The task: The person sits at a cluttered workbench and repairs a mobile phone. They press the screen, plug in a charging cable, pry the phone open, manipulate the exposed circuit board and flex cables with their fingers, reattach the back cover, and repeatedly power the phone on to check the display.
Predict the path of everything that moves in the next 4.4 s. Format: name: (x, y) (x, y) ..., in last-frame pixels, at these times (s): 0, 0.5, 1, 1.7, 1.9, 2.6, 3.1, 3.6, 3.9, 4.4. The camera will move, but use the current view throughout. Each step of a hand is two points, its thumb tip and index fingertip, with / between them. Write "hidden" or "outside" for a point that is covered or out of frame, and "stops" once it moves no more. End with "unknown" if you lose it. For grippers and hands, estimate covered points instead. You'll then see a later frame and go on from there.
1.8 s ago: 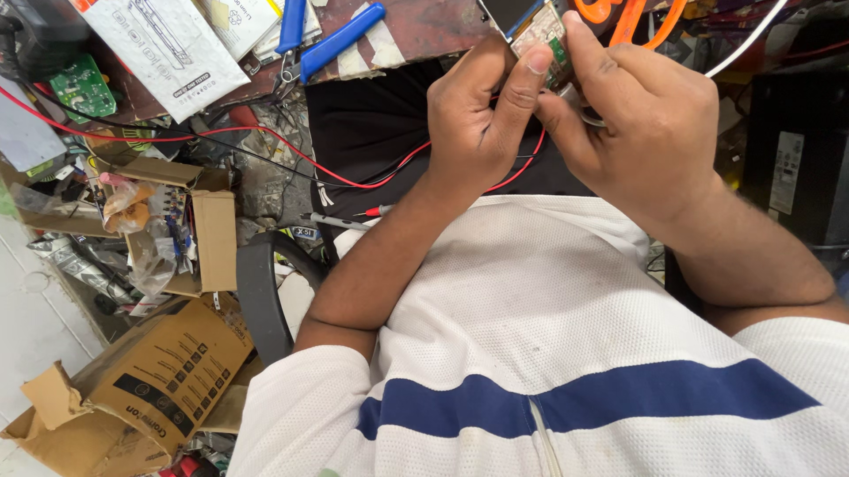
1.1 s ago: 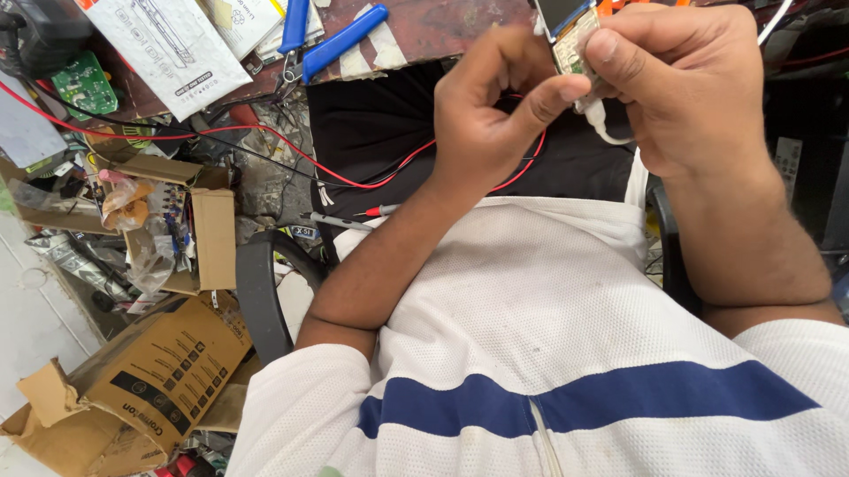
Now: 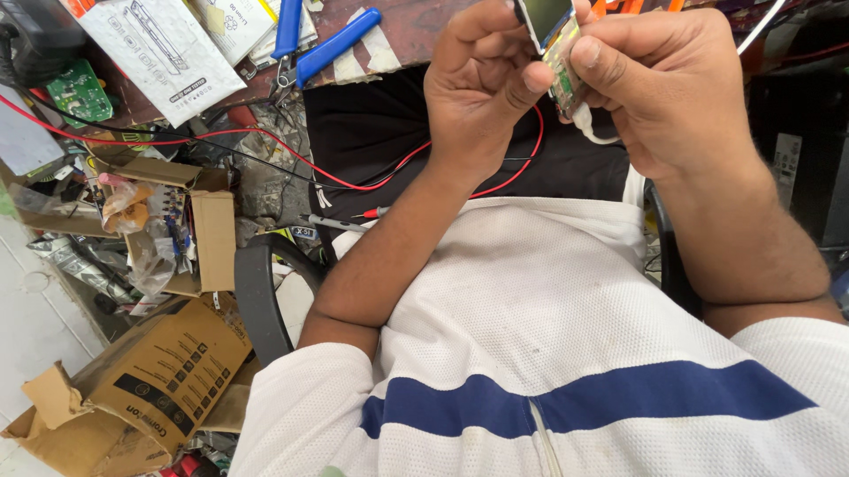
opened keypad phone with exposed circuit board: (557, 48) (554, 55) (559, 61) (560, 64) (556, 63) (558, 55) (589, 41) (600, 37) (598, 39) (574, 46)
white charging cable: (593, 138) (591, 139) (595, 142) (600, 143) (601, 143) (609, 142) (631, 125) (633, 116) (628, 113) (617, 124)
left hand: (535, 80)/(515, 25) (548, 91)/(521, 22) (576, 149)/(520, 26) (583, 134)/(523, 26) (587, 133)/(518, 31) (591, 122)/(515, 15) (617, 87)/outside (622, 71)/(583, 32) (617, 68)/(578, 37) (597, 91)/(538, 7)
right hand: (584, 47)/(566, 48) (579, 53)/(562, 64) (586, 57)/(570, 64) (588, 60)/(570, 71) (587, 60)/(567, 71) (591, 59)/(570, 61) (617, 32)/(591, 40) (624, 29)/(598, 33) (621, 29)/(598, 39) (605, 37)/(590, 64)

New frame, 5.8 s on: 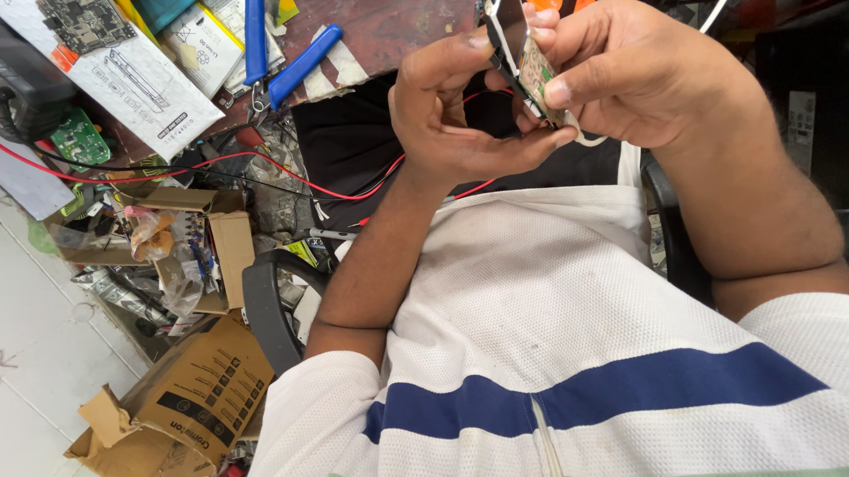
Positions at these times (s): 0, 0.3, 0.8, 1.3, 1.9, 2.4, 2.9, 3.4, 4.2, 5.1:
opened keypad phone with exposed circuit board: (524, 60) (524, 61) (531, 65) (537, 67) (543, 72) (547, 77) (549, 76) (549, 76) (550, 80) (507, 95)
left hand: (570, 132)/(482, 49) (564, 130)/(473, 45) (567, 132)/(484, 50) (579, 139)/(500, 58) (581, 140)/(509, 80) (587, 140)/(517, 85) (589, 135)/(521, 84) (587, 136)/(519, 84) (588, 139)/(516, 93) (555, 146)/(477, 100)
right hand: (554, 92)/(520, 85) (568, 66)/(523, 82) (576, 47)/(537, 54) (574, 63)/(536, 71) (573, 72)/(541, 74) (575, 75)/(539, 80) (575, 74)/(541, 81) (575, 79)/(533, 80) (572, 81)/(527, 81) (523, 84)/(506, 78)

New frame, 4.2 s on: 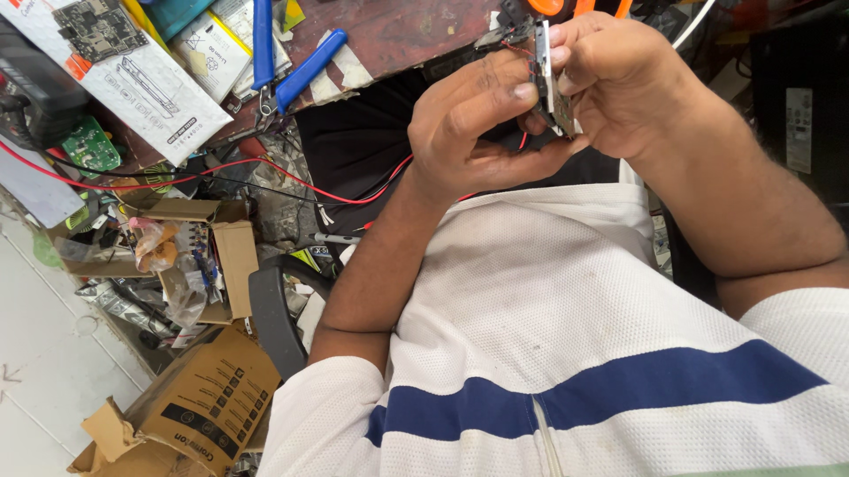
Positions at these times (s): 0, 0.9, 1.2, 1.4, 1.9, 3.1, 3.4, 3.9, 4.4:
opened keypad phone with exposed circuit board: (550, 80) (508, 96) (508, 95) (508, 95) (513, 89) (494, 87) stops
left hand: (590, 135)/(519, 90) (557, 145)/(480, 99) (557, 146)/(476, 98) (557, 149)/(474, 99) (565, 140)/(483, 95) (551, 143)/(462, 87) stops
right hand: (571, 82)/(527, 82) (524, 85)/(506, 80) (520, 79)/(506, 86) (519, 80)/(508, 85) (530, 79)/(513, 76) (535, 79)/(491, 95) (533, 70)/(489, 87) (523, 48)/(489, 90) (521, 46)/(487, 88)

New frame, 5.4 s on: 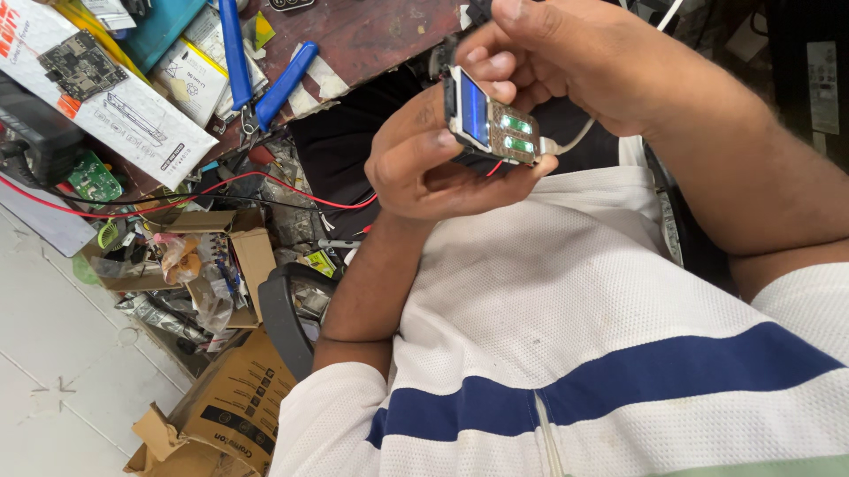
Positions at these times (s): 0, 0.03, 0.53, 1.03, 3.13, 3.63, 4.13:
opened keypad phone with exposed circuit board: (490, 122) (492, 122) (521, 130) (508, 124) (490, 92) stops
white charging cable: (574, 142) (578, 141) (594, 143) (592, 140) (588, 112) (581, 109) (580, 115)
left hand: (554, 166)/(453, 132) (557, 167)/(456, 132) (573, 177)/(486, 136) (567, 177)/(475, 128) (550, 138)/(453, 95) (546, 129)/(449, 83) (552, 128)/(450, 85)
right hand: (514, 12)/(473, 51) (510, 18)/(465, 42) (511, 73)/(461, 71) (520, 22)/(512, 24) unknown

